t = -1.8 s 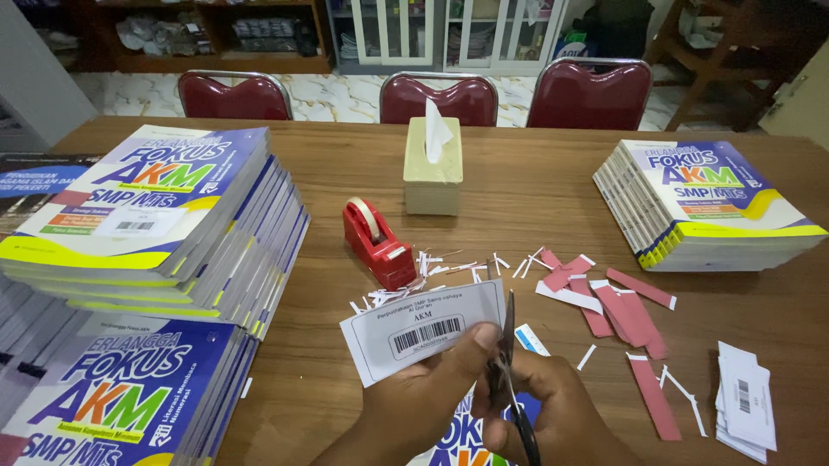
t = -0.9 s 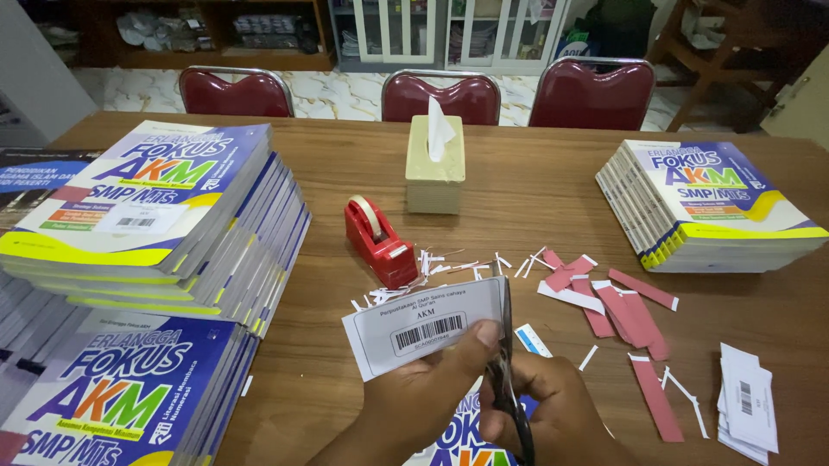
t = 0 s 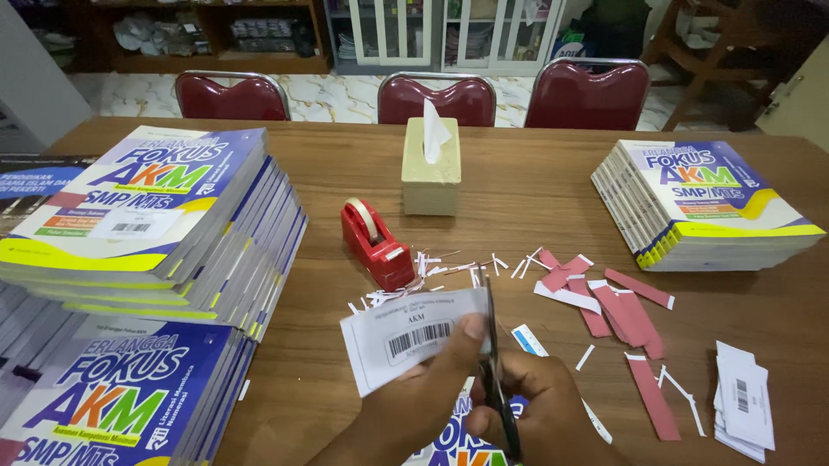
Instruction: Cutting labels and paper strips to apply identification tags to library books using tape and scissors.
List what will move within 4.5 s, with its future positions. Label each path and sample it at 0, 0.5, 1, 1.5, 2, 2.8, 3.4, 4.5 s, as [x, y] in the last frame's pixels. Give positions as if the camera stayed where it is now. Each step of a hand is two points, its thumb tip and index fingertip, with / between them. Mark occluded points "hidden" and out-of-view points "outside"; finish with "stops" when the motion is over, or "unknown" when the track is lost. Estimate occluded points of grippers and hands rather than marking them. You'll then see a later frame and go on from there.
white barcode label: [414, 337] [434, 349] [433, 347] [440, 349] [434, 348] [418, 309] [420, 300] [457, 322]
black-handled scissors: [494, 366] [506, 366] [504, 362] [511, 361] [510, 363] [506, 357] [516, 336] [519, 324]
left hand: [472, 329]/[482, 358] [489, 349]/[502, 374] [488, 351]/[500, 377] [493, 355]/[500, 383] [488, 354]/[492, 352] [466, 345]/[465, 331] [462, 339]/[468, 330] [481, 320]/[481, 317]
right hand: [466, 425]/[487, 411] [475, 421]/[483, 401] [470, 410]/[471, 388] [471, 413]/[479, 390] [473, 410]/[485, 405] [481, 425]/[493, 405] [486, 377]/[493, 372] [487, 364]/[488, 355]

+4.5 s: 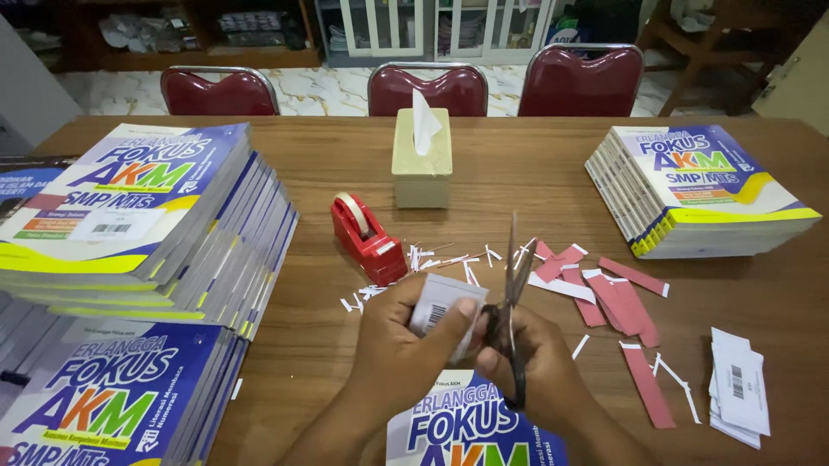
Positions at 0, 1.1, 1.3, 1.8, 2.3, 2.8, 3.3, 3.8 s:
white barcode label: [443, 315] [443, 324] [447, 327] [449, 326] [450, 326] [435, 325] [429, 319] [430, 281]
black-handled scissors: [508, 315] [486, 331] [488, 330] [489, 330] [491, 329] [483, 335] [493, 338] [508, 329]
left hand: [467, 312]/[467, 309] [469, 312]/[465, 315] [472, 312]/[469, 317] [473, 311]/[469, 320] [474, 310]/[470, 317] [460, 317]/[456, 313] [461, 350]/[453, 317] [433, 317]/[414, 248]
right hand: [476, 357]/[478, 347] [462, 380]/[466, 371] [466, 382]/[464, 368] [467, 377]/[467, 371] [469, 378]/[468, 370] [464, 388]/[475, 379] [484, 390]/[495, 381] [492, 374]/[504, 372]

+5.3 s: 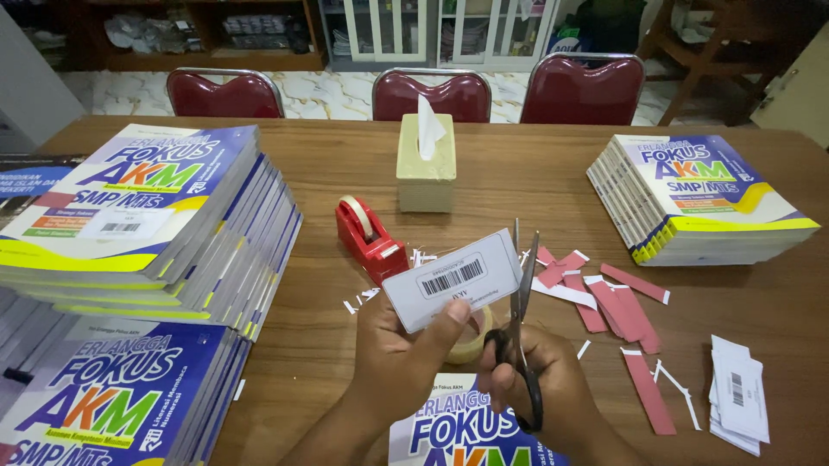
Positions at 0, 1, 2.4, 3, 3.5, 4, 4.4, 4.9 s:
white barcode label: [452, 281] [427, 287] [417, 295] [417, 294] [417, 293] [429, 300] [429, 300] [436, 306]
black-handled scissors: [517, 324] [493, 344] [482, 347] [481, 346] [483, 344] [489, 342] [489, 340] [496, 339]
left hand: [455, 314]/[464, 298] [467, 317]/[449, 289] [459, 308]/[456, 296] [459, 305]/[456, 294] [459, 305]/[456, 296] [470, 314]/[469, 312] [473, 316]/[469, 310] [479, 318]/[475, 319]
right hand: [497, 373]/[489, 372] [468, 392]/[480, 394] [457, 391]/[472, 395] [455, 394]/[472, 396] [453, 391]/[473, 395] [462, 387]/[467, 384] [462, 385]/[465, 383] [467, 383]/[479, 385]

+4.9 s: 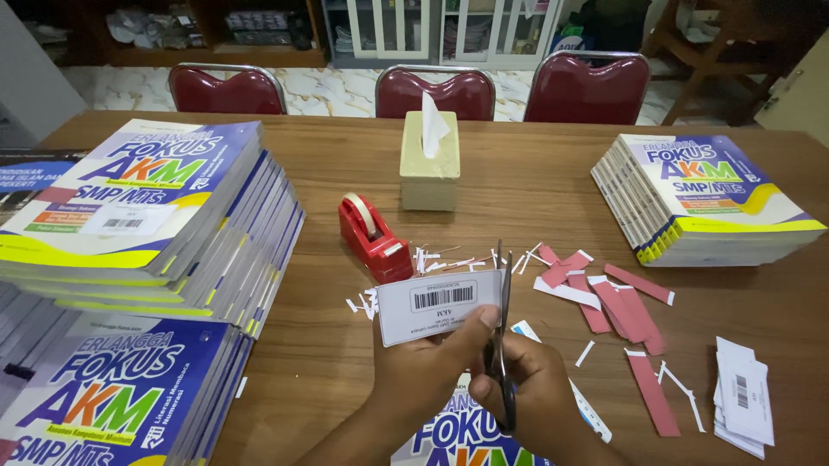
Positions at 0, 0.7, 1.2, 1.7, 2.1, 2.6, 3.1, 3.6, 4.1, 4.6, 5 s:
white barcode label: [440, 304] [428, 312] [434, 316] [428, 306] [417, 275] [416, 268] [505, 341] outside outside outside outside
black-handled scissors: [500, 338] [492, 341] [496, 341] [496, 338] [491, 340] [493, 337] [543, 297] [510, 406] [498, 401] stops
left hand: [484, 317]/[480, 318] [471, 307]/[472, 315] [476, 312]/[473, 321] [469, 312]/[469, 315] [454, 307]/[450, 296] [452, 304]/[448, 291] [484, 366]/[494, 352] outside outside outside/[461, 459] outside
right hand: [471, 382]/[482, 385] [464, 387]/[466, 382] [472, 384]/[474, 385] [470, 389]/[486, 393] [465, 391]/[481, 394] [461, 379]/[478, 387] [535, 366]/[562, 340] [560, 454]/[550, 410] outside outside outside

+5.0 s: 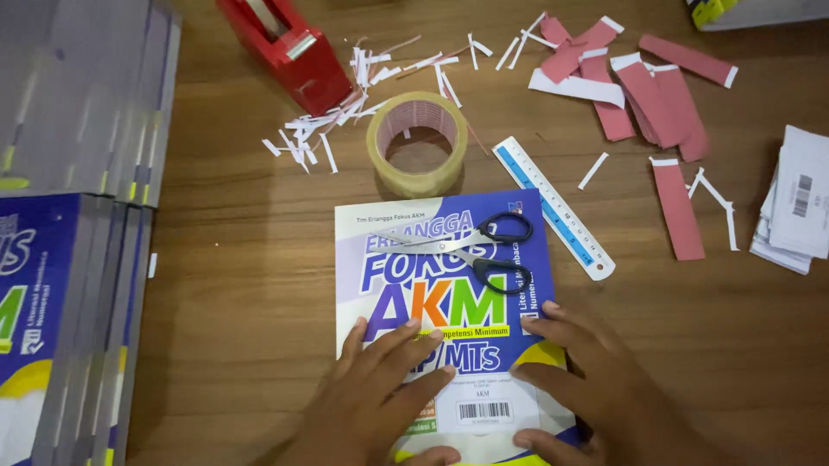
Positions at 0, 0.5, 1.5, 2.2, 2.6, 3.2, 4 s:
white barcode label: [482, 403] [483, 401] [464, 418] stops
black-handled scissors: [474, 245] [474, 245] [448, 246] [361, 243] [549, 213] [563, 207] [593, 228]
roll of clear packing tape: [417, 142] [417, 142] [417, 142] [417, 142] [417, 142] [424, 140] [423, 164]
left hand: [455, 459]/[448, 376] [452, 445]/[445, 382] [410, 426]/[395, 338] [406, 416]/[397, 339] [449, 380]/[441, 314] [451, 206]/[488, 164] [395, 292]/[384, 227]
right hand: [520, 445]/[517, 377] [515, 438]/[514, 385] [449, 294]/[452, 243] [357, 270]/[363, 259] [559, 247]/[564, 229] [576, 235]/[592, 237] [454, 244]/[460, 199]

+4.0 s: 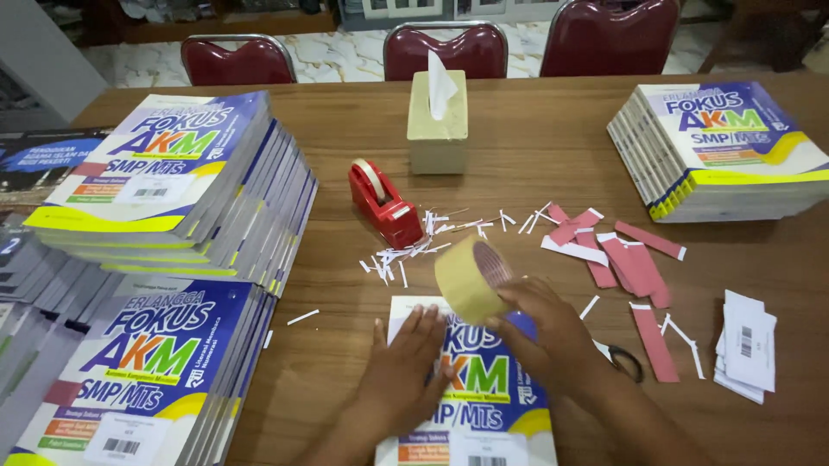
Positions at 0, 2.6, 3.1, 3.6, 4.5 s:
roll of clear packing tape: [474, 278] hidden hidden hidden [547, 452]
left hand: [449, 364]/[441, 319] outside [455, 443]/[450, 440] [454, 422]/[434, 388] [453, 422]/[437, 398]

